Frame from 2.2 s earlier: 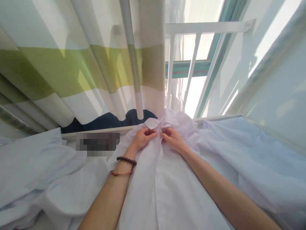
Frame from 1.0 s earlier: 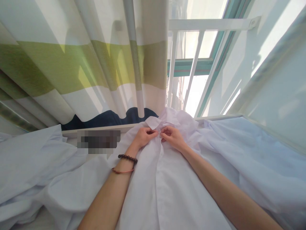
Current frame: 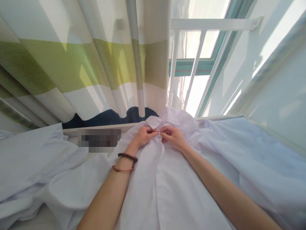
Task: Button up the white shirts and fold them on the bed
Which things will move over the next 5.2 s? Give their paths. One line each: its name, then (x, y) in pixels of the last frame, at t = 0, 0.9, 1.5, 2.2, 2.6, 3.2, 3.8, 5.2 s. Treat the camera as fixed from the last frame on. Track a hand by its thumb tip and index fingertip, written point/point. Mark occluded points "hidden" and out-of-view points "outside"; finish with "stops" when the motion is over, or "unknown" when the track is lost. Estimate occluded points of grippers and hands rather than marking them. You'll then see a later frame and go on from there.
right hand: (159, 133)/(160, 134) (159, 133)/(159, 133) (159, 133)/(161, 135) (159, 134)/(160, 136) (161, 133)/(161, 135) (161, 133)/(161, 135) (160, 135)/(158, 137) (159, 137)/(160, 140)

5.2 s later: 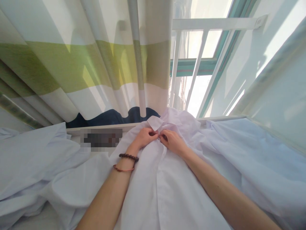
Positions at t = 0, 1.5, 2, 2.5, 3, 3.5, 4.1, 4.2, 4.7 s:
left hand: (159, 135)/(158, 136) (160, 131)/(159, 127) (159, 131)/(160, 129) (160, 131)/(159, 131) (160, 131)/(160, 130) (157, 142)/(156, 139) (162, 158)/(159, 163) (164, 158)/(160, 163) (165, 163)/(158, 163)
right hand: (160, 137)/(161, 140) (161, 133)/(164, 139) (155, 143)/(166, 144) (156, 152)/(164, 147) (165, 142)/(164, 138) (163, 158)/(166, 152) unknown

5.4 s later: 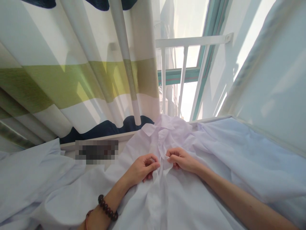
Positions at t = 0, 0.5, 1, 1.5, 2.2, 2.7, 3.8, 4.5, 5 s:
left hand: (163, 163)/(158, 164) (161, 167)/(164, 169) (161, 164)/(162, 155) (161, 165)/(164, 162) (162, 163)/(161, 160) (158, 169)/(159, 162) (161, 167)/(158, 167) stops
right hand: (168, 161)/(170, 162) (163, 167)/(174, 171) (160, 171)/(169, 178) (163, 169)/(170, 172) (160, 168)/(164, 173) (164, 164)/(168, 166) (162, 167)/(167, 170) (164, 162)/(165, 169) (160, 168)/(163, 169)

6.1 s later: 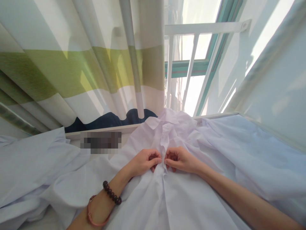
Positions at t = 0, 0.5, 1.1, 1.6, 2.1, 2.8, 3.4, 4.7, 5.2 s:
left hand: (163, 161)/(160, 163) (162, 161)/(161, 165) (163, 155)/(161, 159) (161, 155)/(160, 160) (163, 158)/(162, 163) (161, 158)/(161, 162) (163, 157)/(160, 161) (163, 161)/(159, 162) (163, 160)/(159, 162)

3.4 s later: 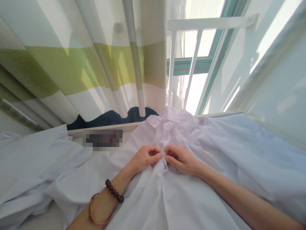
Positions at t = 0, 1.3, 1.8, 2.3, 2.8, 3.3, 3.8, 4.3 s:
white collared shirt: (163, 171) (163, 171) (163, 172) (163, 172) (163, 172) (163, 173) (162, 174) (160, 180)
left hand: (164, 155)/(161, 159) (165, 159)/(160, 160) (164, 158)/(160, 160) (162, 149)/(159, 153) (164, 150)/(161, 154) (164, 157)/(157, 159) (156, 167)/(156, 168) (147, 174)/(148, 178)
right hand: (166, 159)/(167, 159) (167, 160)/(166, 162) (166, 162)/(167, 162) (161, 167)/(172, 169) (171, 167)/(175, 169) (169, 162)/(170, 165) (162, 168)/(172, 171) (160, 208)/(173, 199)

